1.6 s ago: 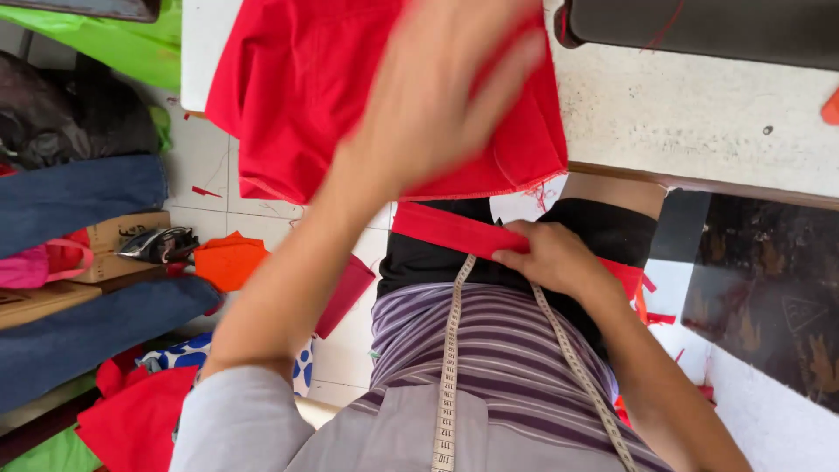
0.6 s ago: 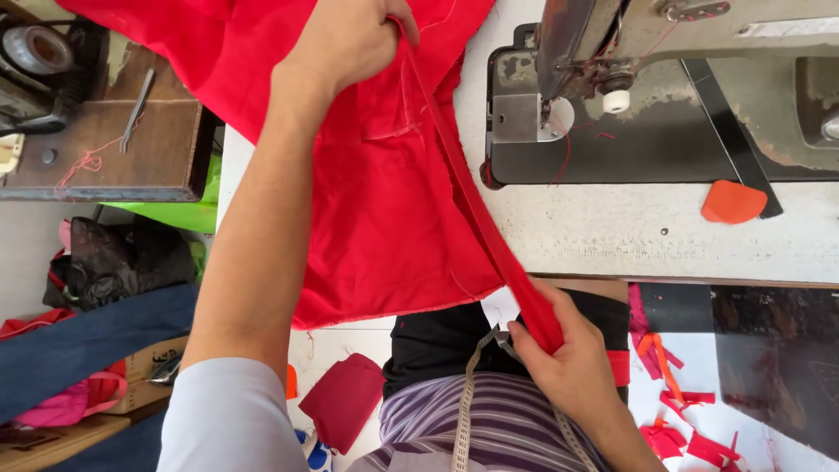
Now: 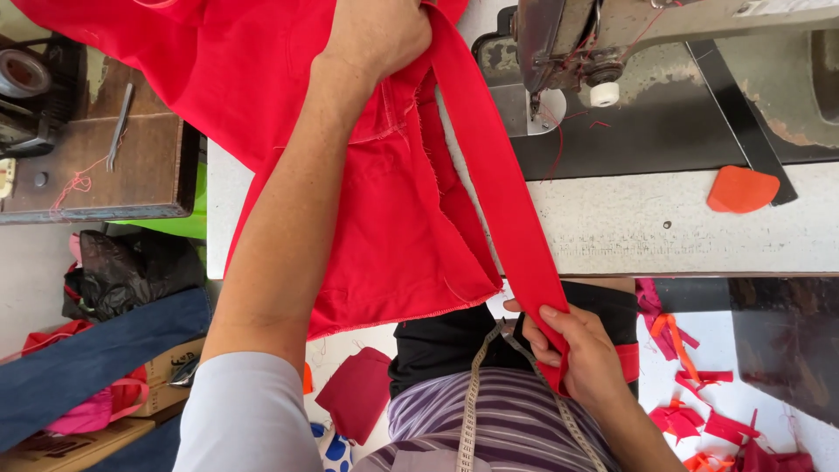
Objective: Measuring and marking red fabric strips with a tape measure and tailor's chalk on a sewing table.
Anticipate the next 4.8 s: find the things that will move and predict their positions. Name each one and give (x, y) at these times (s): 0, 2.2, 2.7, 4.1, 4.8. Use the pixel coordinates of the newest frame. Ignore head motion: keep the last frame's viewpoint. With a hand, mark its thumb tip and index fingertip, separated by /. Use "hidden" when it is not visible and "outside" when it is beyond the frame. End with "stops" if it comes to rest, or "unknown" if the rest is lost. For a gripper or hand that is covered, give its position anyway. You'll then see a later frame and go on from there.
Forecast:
long red fabric strip: (531, 275) (492, 365) (487, 336) (482, 306) (522, 287)
red garment: (380, 157) (380, 157) (380, 157) (380, 157) (319, 132)
left hand: (394, 13)/(404, 24) (496, 350)/(525, 315) (448, 261)/(483, 230) (308, 86)/(373, 47) (439, 48)/(436, 51)
right hand: (541, 306)/(507, 304) (514, 328)/(422, 310) (503, 356)/(500, 360) (496, 363)/(503, 309) (539, 325)/(493, 322)

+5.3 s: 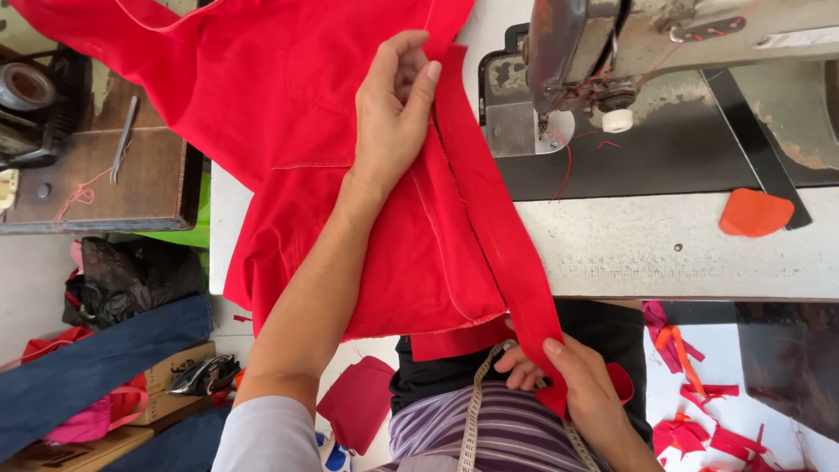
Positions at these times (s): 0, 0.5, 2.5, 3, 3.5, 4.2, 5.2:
long red fabric strip: (527, 299) (522, 278) outside (268, 330) hidden hidden hidden
red garment: (328, 151) (335, 162) outside (480, 356) outside stops
left hand: (436, 68)/(429, 43) (403, 197)/(394, 161) (353, 393)/(369, 378) (393, 345)/(392, 341) (172, 344)/(181, 328) outside outside

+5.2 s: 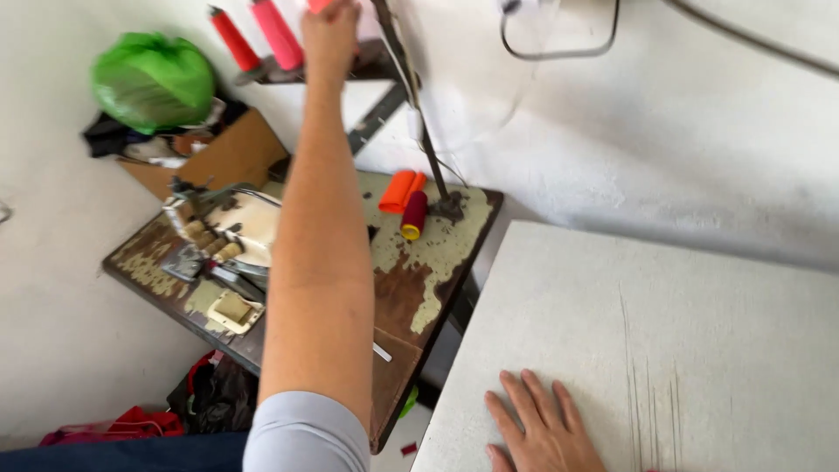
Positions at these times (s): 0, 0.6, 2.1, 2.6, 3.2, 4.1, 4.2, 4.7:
neon orange thread cone: (323, 5) (502, 275) outside (499, 404) (533, 355) outside (380, 461) outside
left hand: (364, 21)/(361, 9) (526, 246)/(551, 226) outside (490, 369)/(491, 367) (308, 186)/(306, 174) (382, 445)/(396, 418) (379, 402)/(373, 365) outside
right hand: (488, 445)/(490, 390) (548, 418)/(535, 379) outside (528, 328)/(572, 318) (553, 309)/(573, 309) (434, 413)/(420, 385) (455, 387)/(441, 331) (459, 415)/(455, 389)

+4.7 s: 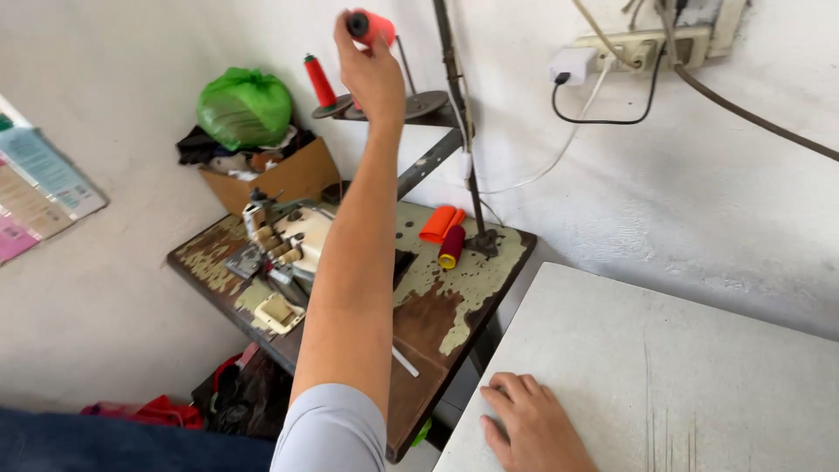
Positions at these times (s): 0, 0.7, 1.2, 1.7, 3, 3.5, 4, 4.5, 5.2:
neon orange thread cone: (371, 29) (386, 22) (397, 79) hidden hidden hidden hidden hidden hidden
left hand: (378, 42)/(349, 12) (375, 17)/(367, 4) (430, 209)/(412, 166) outside outside outside outside outside (662, 347)/(634, 305)
right hand: (485, 418)/(483, 395) (488, 420)/(488, 398) (499, 409)/(493, 391) outside unknown

